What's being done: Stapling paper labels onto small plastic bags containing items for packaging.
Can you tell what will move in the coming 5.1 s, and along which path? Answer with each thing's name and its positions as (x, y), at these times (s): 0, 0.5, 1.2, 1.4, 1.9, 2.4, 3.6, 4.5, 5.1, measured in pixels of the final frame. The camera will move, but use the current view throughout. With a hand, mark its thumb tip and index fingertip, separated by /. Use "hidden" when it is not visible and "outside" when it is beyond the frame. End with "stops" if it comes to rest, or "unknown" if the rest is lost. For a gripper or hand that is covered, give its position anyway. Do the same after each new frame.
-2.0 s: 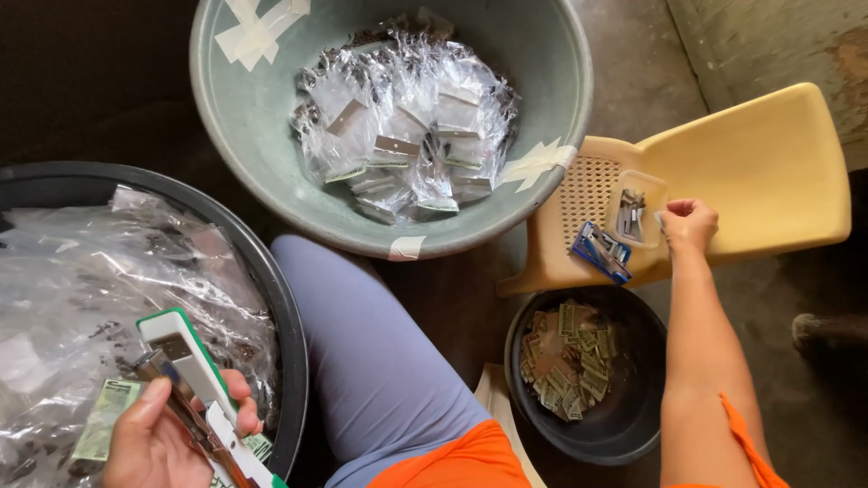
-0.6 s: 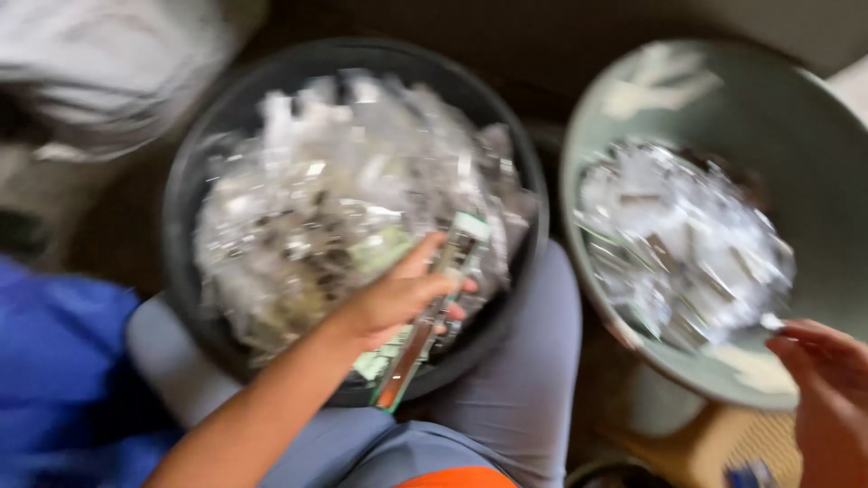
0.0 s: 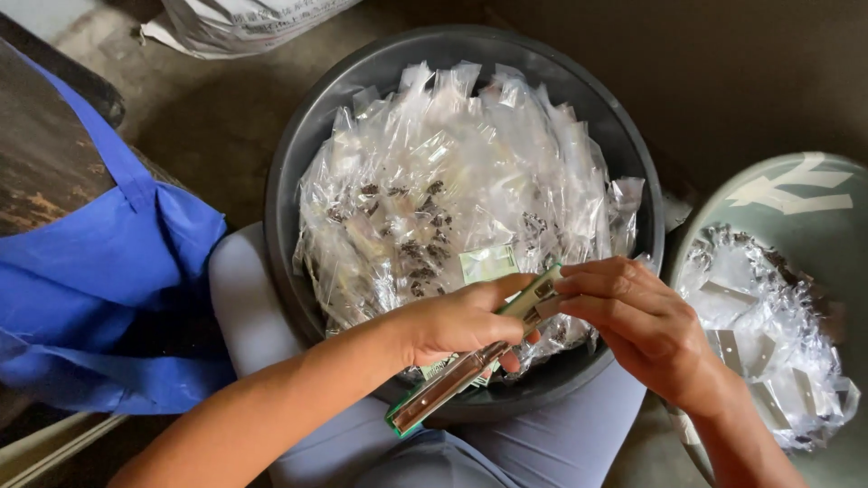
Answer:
green and white stapler: (475, 352) (475, 369) (471, 374) (473, 378) (513, 342) (669, 297) (605, 313) (664, 235) (702, 255)
strip of staples: (549, 296) (548, 322) hidden hidden hidden hidden hidden hidden hidden
green paper label: (488, 264) (488, 264) (488, 264) (488, 264) (488, 264) hidden (517, 306) (539, 264) (563, 219)
small clear plastic bag of items: hidden hidden hidden hidden hidden hidden (487, 218) (555, 159) (592, 243)
left hand: (524, 333)/(556, 300) (532, 356)/(563, 337) (522, 360)/(562, 334) (524, 362)/(562, 339) (529, 337)/(550, 311) (535, 271)/(566, 225) (513, 240)/(507, 225) (551, 219)/(566, 214) (621, 246)/(642, 124)
right hand: (584, 316)/(561, 305) (601, 341)/(562, 329) (575, 346)/(556, 332) (567, 349)/(555, 336) (611, 338)/(618, 270) (723, 296)/(666, 243) (538, 315)/(568, 301) (599, 220)/(633, 210) (622, 232)/(680, 226)

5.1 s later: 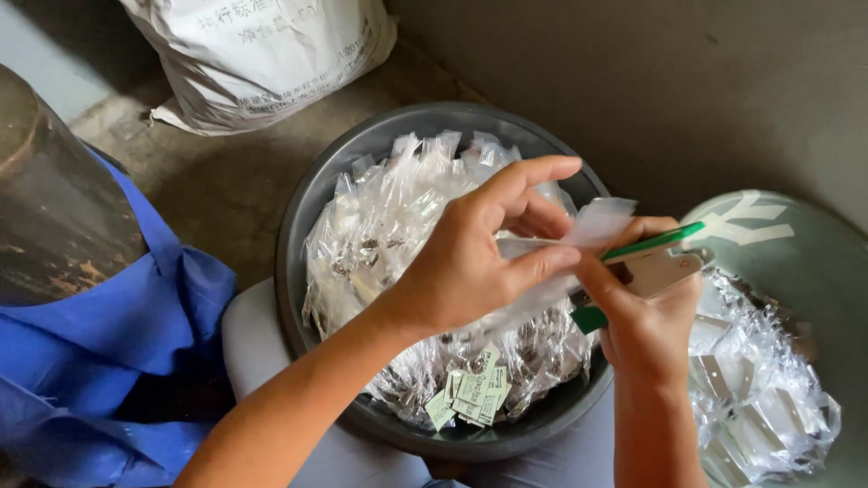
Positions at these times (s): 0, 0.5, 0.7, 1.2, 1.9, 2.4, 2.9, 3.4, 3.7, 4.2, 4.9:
green and white stapler: (644, 268) (626, 263) (624, 265) (605, 225) (600, 219) (593, 218) (583, 278) (560, 273) (568, 265) (601, 263) outside
green paper label: (532, 248) (567, 267) (535, 240) (524, 257) (505, 254) (494, 255) (512, 244) (508, 249) (511, 254) (522, 268) outside
small clear plastic bag of items: (556, 264) (527, 286) (513, 275) (520, 293) (497, 291) (492, 292) (497, 280) (501, 279) (505, 283) (523, 296) (815, 262)
left hand: (576, 262)/(577, 169) (537, 260)/(557, 257) (544, 289)/(548, 266) (525, 271)/(527, 250) (500, 264)/(493, 258) (488, 268)/(478, 258) (504, 252)/(473, 228) (477, 278)/(477, 267) (484, 273)/(490, 251) (520, 282)/(533, 228) (473, 355)/(487, 329)
right hand: (581, 255)/(625, 246) (565, 271)/(596, 251) (570, 259)/(600, 246) (625, 197)/(593, 215) (627, 185)/(595, 206) (629, 184)/(590, 207) (528, 277)/(555, 263) (544, 270)/(557, 258) (545, 271)/(562, 263) (557, 271)/(573, 256) outside

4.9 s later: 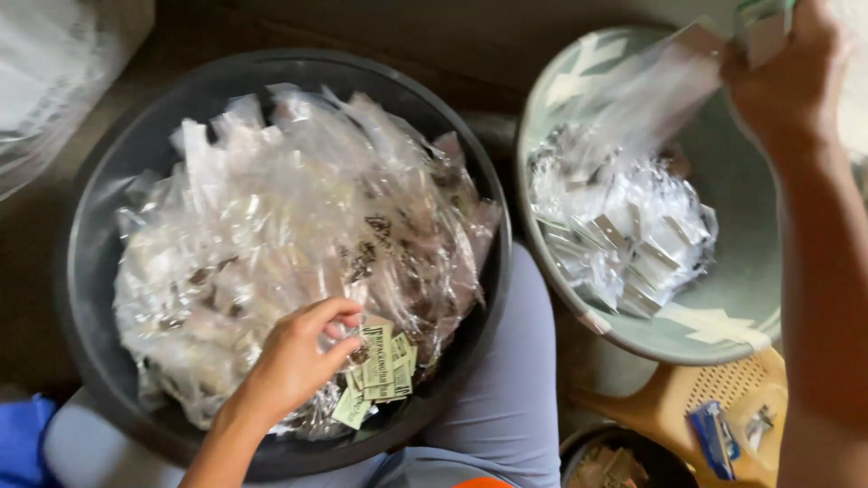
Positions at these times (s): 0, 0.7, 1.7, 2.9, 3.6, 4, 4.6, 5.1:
green and white stapler: (764, 27) (634, 205) (447, 245) (455, 188) (393, 280) (394, 206) (409, 209) (408, 220)
small clear plastic bag of items: (648, 98) (648, 178) hidden hidden hidden hidden hidden hidden
green paper label: hidden hidden (417, 286) (389, 204) (290, 255) (328, 220) (315, 235) (312, 264)
small clear plastic bag of items: hidden hidden (268, 192) (357, 182) (263, 288) (269, 201) (308, 269) (305, 298)
left hand: (358, 348)/(364, 312) (340, 345)/(357, 334) (260, 165)/(261, 191) (348, 225)/(329, 199) (307, 313)/(313, 252) (261, 224)/(249, 199) (272, 259)/(276, 230) (259, 288)/(262, 287)
right hand: (730, 47)/(759, 31) (637, 219)/(641, 211) (440, 276)/(424, 246) (410, 197)/(425, 173) (319, 256)/(354, 254) (347, 220)/(360, 197) (352, 230)/(373, 201) (352, 248)/(373, 218)

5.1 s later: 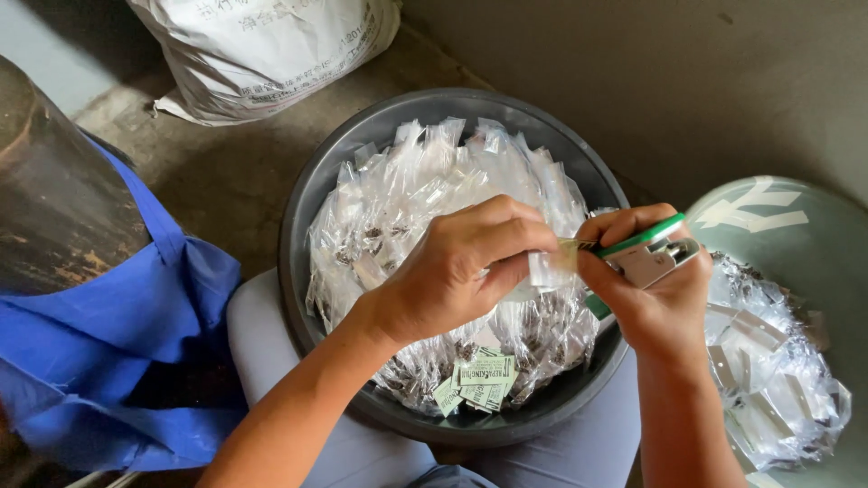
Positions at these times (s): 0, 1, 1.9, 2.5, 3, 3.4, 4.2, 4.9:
green and white stapler: (644, 253) (580, 208) (623, 232) (616, 241) (639, 216) (667, 238) (658, 211) (555, 176)
green paper label: (563, 253) (520, 249) (540, 218) (526, 229) (512, 205) (541, 246) (509, 220) (499, 232)
small clear plastic bag of items: (542, 275) (519, 290) (505, 256) (495, 263) (497, 257) (508, 292) (491, 271) (498, 279)
small clear plastic bag of items: hidden hidden hidden (473, 162) (511, 177) (507, 285) (491, 267) (498, 279)
left hand: (522, 253)/(555, 250) (525, 262)/(524, 242) (449, 248)/(424, 276) (460, 189)/(446, 193) (523, 249)/(473, 186) (521, 246)/(537, 229) (486, 237)/(465, 207) (504, 243)/(496, 237)
right hand: (578, 257)/(616, 241) (588, 178)/(570, 204) (575, 222)/(596, 215) (572, 240)/(584, 230) (562, 211)/(597, 203) (577, 238)/(613, 233) (608, 180)/(629, 186) (531, 141)/(537, 178)

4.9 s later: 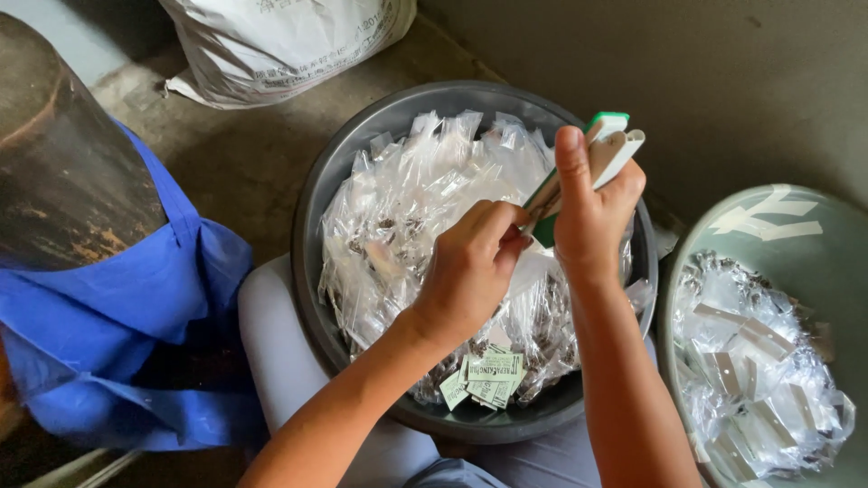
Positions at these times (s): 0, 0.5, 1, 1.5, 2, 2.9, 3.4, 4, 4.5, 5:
green and white stapler: (586, 169) (659, 190) (692, 238) (730, 259) (614, 257) (662, 254) (624, 186) (598, 188) (659, 215) (581, 256)
green paper label: (525, 224) (507, 193) (608, 209) (637, 222) (543, 242) (558, 219) (555, 232) (538, 238) (501, 218) (535, 216)
small clear plastic bag of items: (522, 271) (502, 242) (551, 251) (583, 246) (529, 276) (536, 282) (536, 289) (525, 288) (490, 275) (520, 260)
small clear plastic bag of items: (522, 271) (502, 242) (551, 251) (583, 246) hidden hidden hidden hidden (490, 275) hidden
small clear plastic bag of items: hidden hidden hidden hidden (539, 184) (536, 268) (536, 286) (526, 285) (490, 271) (520, 260)
left hand: (529, 236)/(523, 228) (489, 203)/(490, 205) (539, 219)/(542, 211) (468, 240)/(458, 260) (529, 220)/(522, 206) (569, 268)/(603, 234) (561, 245)/(564, 230) (545, 246)/(536, 242) (490, 223)/(478, 213) (536, 264)/(511, 198)
right hand: (564, 132)/(566, 170) (602, 183)/(616, 168) (646, 226)/(669, 217) (671, 244)/(698, 242) (547, 252)/(579, 250) (597, 245)/(638, 232) (632, 147)/(615, 177) (585, 150)/(582, 191) (630, 184)/(622, 206) (536, 248)/(564, 241)

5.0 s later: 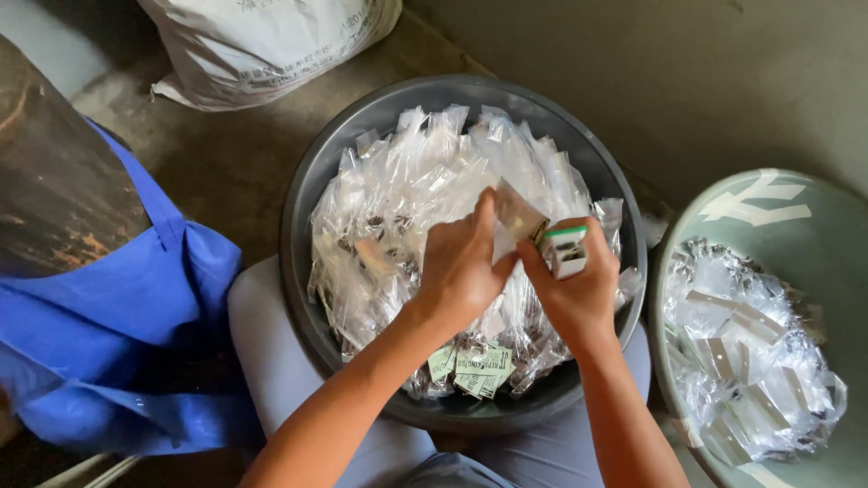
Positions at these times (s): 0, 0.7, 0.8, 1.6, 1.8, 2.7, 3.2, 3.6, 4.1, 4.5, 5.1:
green and white stapler: (564, 251) (596, 245) (598, 245) outside (751, 306) (505, 332) (587, 343) (644, 327) (639, 274) (670, 269) (666, 264)
green paper label: (517, 213) (520, 240) (522, 244) outside hidden hidden hidden hidden hidden hidden hidden
small clear plastic bag of items: (505, 258) (512, 277) (516, 277) outside (789, 272) hidden hidden hidden hidden hidden hidden
small clear plastic bag of items: hidden hidden hidden outside (789, 272) hidden hidden hidden hidden hidden hidden
small clear plastic bag of items: (505, 258) (512, 277) (516, 277) outside (789, 272) hidden hidden hidden hidden hidden hidden
green paper label: hidden hidden hidden hidden hidden (490, 362) (544, 334) (579, 315) (572, 242) (577, 221) (582, 234)
small clear plastic bag of items: hidden hidden hidden hidden hidden hidden hidden (492, 225) (581, 180) (599, 216) (567, 274)
left hand: (521, 260)/(493, 196) (510, 249)/(531, 197) (517, 258)/(531, 227) (452, 333)/(465, 315) (444, 339)/(455, 327) (479, 352)/(474, 344) (544, 352)/(530, 331) (501, 259)/(502, 257) (539, 202)/(537, 202) (579, 260)/(549, 259) (579, 267)/(607, 246)
right hand: (519, 245)/(546, 236) (551, 247)/(555, 250) (554, 256)/(568, 224) outside (752, 322)/(759, 315) (500, 350)/(515, 333) (549, 348)/(561, 334) (606, 332)/(622, 321) (600, 263)/(617, 255) (609, 247)/(643, 249) (610, 262)/(647, 248)

